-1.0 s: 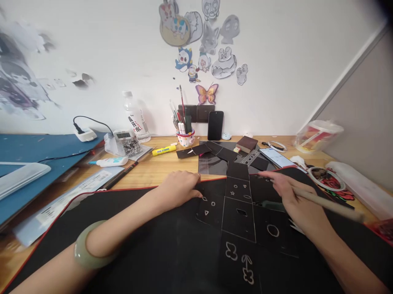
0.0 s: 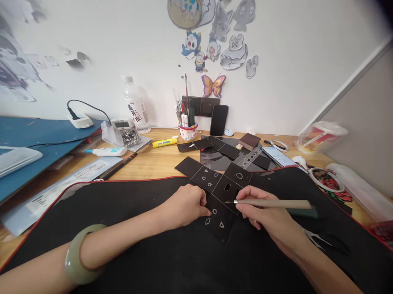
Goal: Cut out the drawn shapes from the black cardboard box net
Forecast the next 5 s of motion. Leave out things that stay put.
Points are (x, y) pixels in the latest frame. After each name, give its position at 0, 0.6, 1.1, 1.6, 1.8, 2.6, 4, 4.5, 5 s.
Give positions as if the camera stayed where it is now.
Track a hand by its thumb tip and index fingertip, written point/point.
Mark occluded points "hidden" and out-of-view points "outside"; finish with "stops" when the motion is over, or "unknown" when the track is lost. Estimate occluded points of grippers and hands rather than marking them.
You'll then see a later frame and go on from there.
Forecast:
beige craft knife: (270, 203) (263, 212) (260, 209) (265, 206) (261, 213) (259, 214) (268, 225) stops
left hand: (211, 214)/(201, 211) (214, 226)/(221, 227) (215, 236)/(220, 231) (217, 234)/(221, 229) (217, 230)/(222, 230) (212, 222)/(221, 226) (214, 227)/(222, 225) stops
right hand: (234, 201)/(239, 203) (225, 206)/(235, 219) (228, 214)/(235, 217) (230, 208)/(242, 215) (229, 215)/(241, 221) (227, 212)/(240, 220) (231, 217)/(240, 222) (231, 218)/(241, 222) (232, 219)/(242, 224)

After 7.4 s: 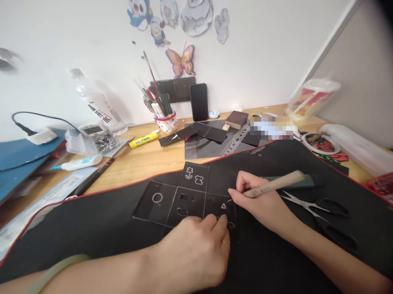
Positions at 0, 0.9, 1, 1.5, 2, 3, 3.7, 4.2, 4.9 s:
black cardboard box net: (187, 208) (186, 209) (187, 209) (186, 210) (187, 205) (188, 199) (186, 206) (188, 212) (186, 208)
beige craft knife: (268, 187) (263, 186) (266, 190) (262, 186) (252, 178) (247, 178) (268, 170) (251, 169) (248, 175)
left hand: (221, 242)/(226, 234) (221, 231)/(223, 233) (220, 232)/(223, 234) (219, 234)/(223, 234) (218, 240)/(223, 241) (218, 239)/(213, 238) (222, 234)/(220, 233) (216, 211)/(218, 210) (215, 216)/(221, 205)
right hand: (230, 190)/(245, 195) (228, 190)/(240, 196) (227, 191)/(240, 197) (225, 189)/(238, 194) (224, 195)/(234, 193) (224, 192)/(236, 193) (227, 174)/(239, 184) (221, 180)/(228, 180) (217, 178)/(227, 183)

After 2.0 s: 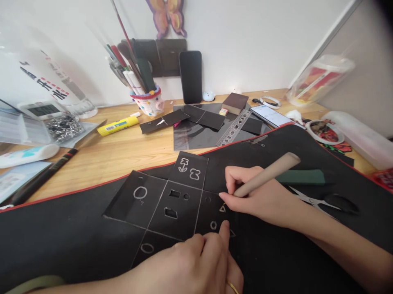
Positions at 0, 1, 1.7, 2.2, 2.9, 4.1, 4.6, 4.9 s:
black cardboard box net: (177, 210) (178, 204) (176, 213) (178, 221) (176, 215) stops
beige craft knife: (263, 177) (257, 177) (291, 168) (264, 165) (259, 174) (256, 168) (261, 174) (259, 171)
left hand: (218, 258)/(224, 256) (221, 261)/(212, 256) (225, 253)/(221, 247) (215, 219)/(218, 216) (214, 226)/(221, 209) (214, 231)/(220, 212) stops
right hand: (225, 197)/(240, 197) (225, 193)/(242, 196) (231, 171)/(245, 184) (222, 178)/(233, 180) (216, 176)/(229, 183) (211, 174)/(227, 183) (213, 181)/(229, 185) (216, 179)/(230, 182)

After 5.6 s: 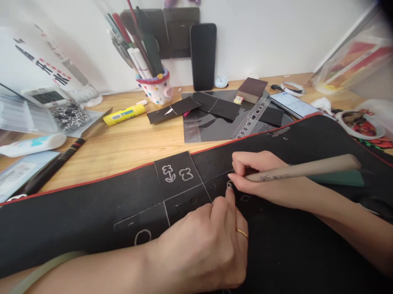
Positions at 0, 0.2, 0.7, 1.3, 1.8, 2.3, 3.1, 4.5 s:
black cardboard box net: (190, 209) (190, 208) (189, 208) (189, 207) (195, 223) (196, 236) (182, 247) (232, 199)
beige craft knife: (294, 171) (295, 171) (299, 173) (300, 172) (325, 160) outside hidden (229, 169)
left hand: (232, 231)/(237, 209) (234, 230)/(238, 207) (233, 231)/(238, 209) (233, 233)/(238, 210) (222, 200)/(220, 173) (215, 188)/(194, 183) (136, 227)/(139, 232) (200, 245)/(207, 215)
right hand: (234, 178)/(253, 180) (231, 175)/(251, 179) (234, 177)/(254, 182) (236, 177)/(255, 181) (249, 158)/(268, 170) (313, 122)/(339, 145) unknown

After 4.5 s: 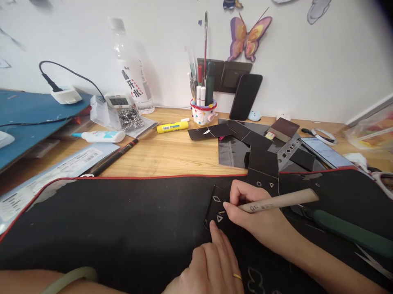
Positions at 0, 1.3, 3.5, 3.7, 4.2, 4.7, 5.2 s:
black cardboard box net: (265, 233) hidden (282, 242) (284, 237) (299, 274) (290, 259) (283, 245)
beige craft knife: (270, 203) (301, 231) (312, 216) (303, 209) (349, 228) (296, 191) (294, 200)
right hand: (226, 205)/(239, 210) (234, 219)/(251, 232) (251, 209)/(263, 218) (256, 182)/(246, 180) (278, 199)/(260, 198) (250, 194)/(263, 196) (248, 192)/(261, 201)

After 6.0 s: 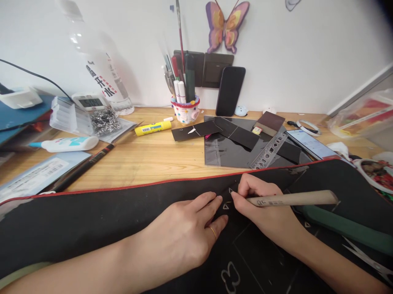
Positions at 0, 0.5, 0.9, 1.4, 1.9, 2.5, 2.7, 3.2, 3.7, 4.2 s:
black cardboard box net: (269, 252) (269, 255) (267, 257) (265, 257) (265, 260) (265, 260) (264, 260) (265, 260) (268, 259) (271, 256)
beige craft knife: (284, 199) (280, 196) (273, 186) (274, 188) (282, 197) (284, 197) (286, 198) (284, 197) (280, 182) (294, 177)
left hand: (215, 227)/(226, 215) (218, 225)/(226, 212) (218, 223)/(226, 209) (218, 221)/(226, 209) (217, 222)/(226, 210) (217, 222)/(225, 210) (217, 221)/(225, 209) (216, 221)/(224, 209) (214, 223)/(222, 212) (232, 207)/(225, 206)
right hand: (233, 194)/(247, 203) (229, 190)/(247, 201) (224, 187)/(239, 201) (228, 186)/(243, 200) (231, 189)/(246, 204) (231, 190)/(249, 206) (232, 191)/(250, 207) (232, 193)/(251, 207) (236, 187)/(254, 202) (252, 170)/(270, 188)

